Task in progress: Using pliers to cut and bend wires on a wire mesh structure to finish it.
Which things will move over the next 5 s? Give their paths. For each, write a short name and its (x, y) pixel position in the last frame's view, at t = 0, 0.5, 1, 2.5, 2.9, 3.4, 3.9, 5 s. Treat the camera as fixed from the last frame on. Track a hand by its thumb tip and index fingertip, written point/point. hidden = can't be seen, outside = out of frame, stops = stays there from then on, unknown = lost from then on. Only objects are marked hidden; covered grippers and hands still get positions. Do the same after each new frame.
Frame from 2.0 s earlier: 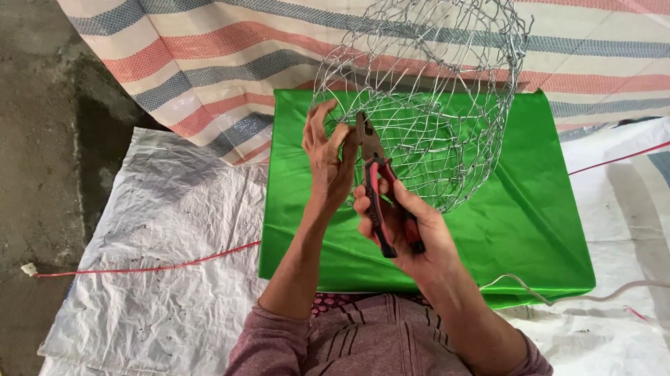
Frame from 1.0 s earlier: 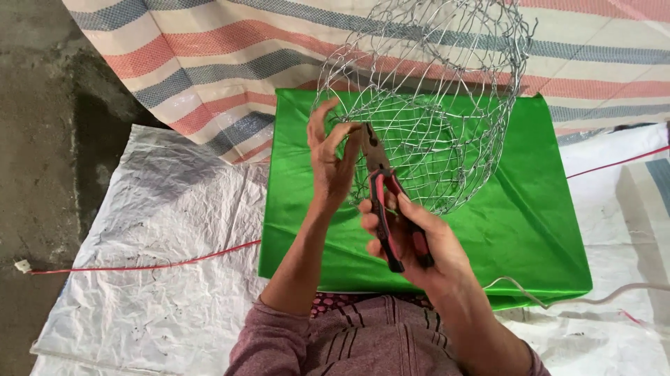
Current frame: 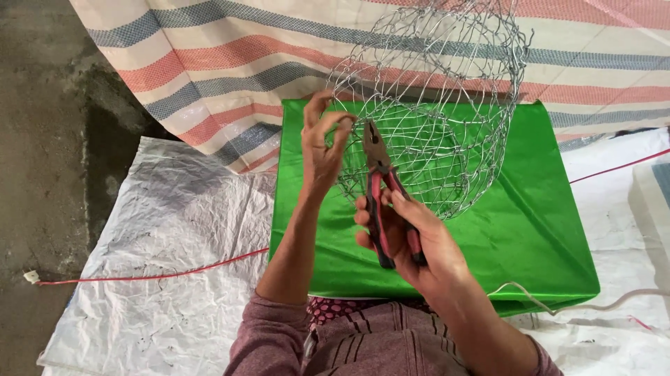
red and black pliers: (385, 186) (546, 153) (525, 136) (399, 206) (403, 200) (400, 200) (401, 194) (394, 194)
wire mesh basket: (431, 107) (420, 113) (418, 110) (415, 113) (414, 109) (407, 110) (410, 106) (414, 104)
left hand: (350, 118)/(357, 119) (325, 87)/(322, 110) (310, 74)/(316, 97) (360, 165)/(342, 143) (366, 167)/(368, 159) (356, 159)/(364, 166) (356, 154)/(361, 166) (358, 148)/(362, 167)
right hand: (402, 192)/(389, 199) (512, 172)/(529, 163) (502, 155)/(512, 146) (426, 217)/(403, 216) (429, 212)/(408, 213) (430, 212)/(409, 213) (429, 204)/(407, 206) (401, 206)/(396, 204)

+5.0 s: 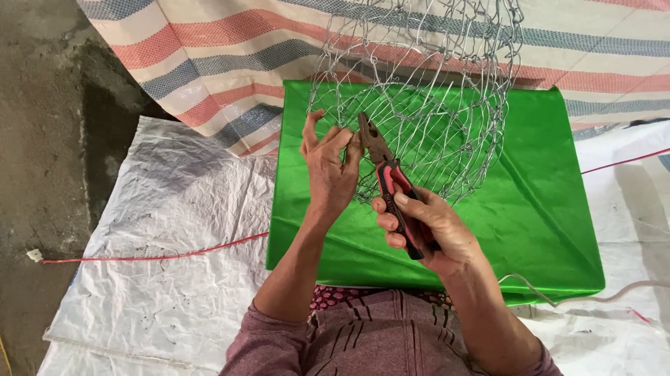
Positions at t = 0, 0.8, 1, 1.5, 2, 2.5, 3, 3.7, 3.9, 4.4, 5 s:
red and black pliers: (392, 182) (387, 210) (380, 226) (370, 209) (376, 202) (382, 230) (401, 225) (405, 220) (403, 221) (397, 230) (425, 230)
wire mesh basket: (415, 89) (412, 97) (410, 100) (408, 103) (408, 104) (407, 111) (406, 109) (408, 110) (408, 110) (407, 108) (412, 103)
left hand: (356, 135)/(359, 154) (329, 153)/(332, 144) (323, 161)/(323, 148) (344, 170)/(341, 165) (341, 168)/(339, 168) (339, 167)/(336, 158) (357, 175)/(362, 163) (361, 172)/(365, 180) (358, 169)/(365, 181) (356, 170)/(363, 177) (379, 173)/(382, 168)
right hand: (398, 194)/(393, 192) (403, 222)/(386, 222) (393, 239)/(381, 238) (388, 212)/(373, 213) (382, 210)/(378, 213) (395, 242)/(383, 244) (421, 237)/(406, 233) (416, 229)/(406, 228) (413, 232)/(404, 233) (412, 238)/(401, 242) (440, 237)/(428, 235)

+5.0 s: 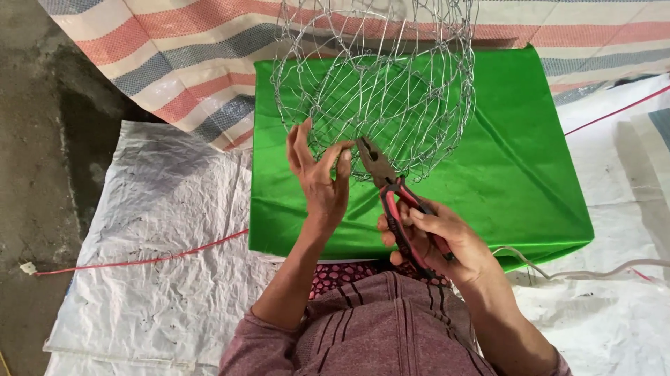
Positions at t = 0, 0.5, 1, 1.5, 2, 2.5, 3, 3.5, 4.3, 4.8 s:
red and black pliers: (398, 203) (393, 190) (391, 192) (392, 193) (388, 194) (387, 193) (387, 195) (417, 181) (405, 162) (409, 159)
left hand: (347, 149)/(352, 144) (349, 145)/(351, 148) (350, 145)/(348, 147) (352, 146)/(348, 147) (349, 147)/(349, 142) (350, 146)/(349, 150) (348, 146)/(349, 156) (353, 141)/(345, 134) (362, 114)/(352, 103) (359, 109)/(361, 130)
right hand: (413, 209)/(402, 208) (404, 201)/(392, 197) (399, 202)/(390, 199) (404, 200)/(390, 197) (408, 201)/(392, 205) (398, 198)/(389, 200) (397, 203)/(390, 207) (444, 190)/(423, 196) (427, 169)/(405, 172) (420, 167)/(407, 164)

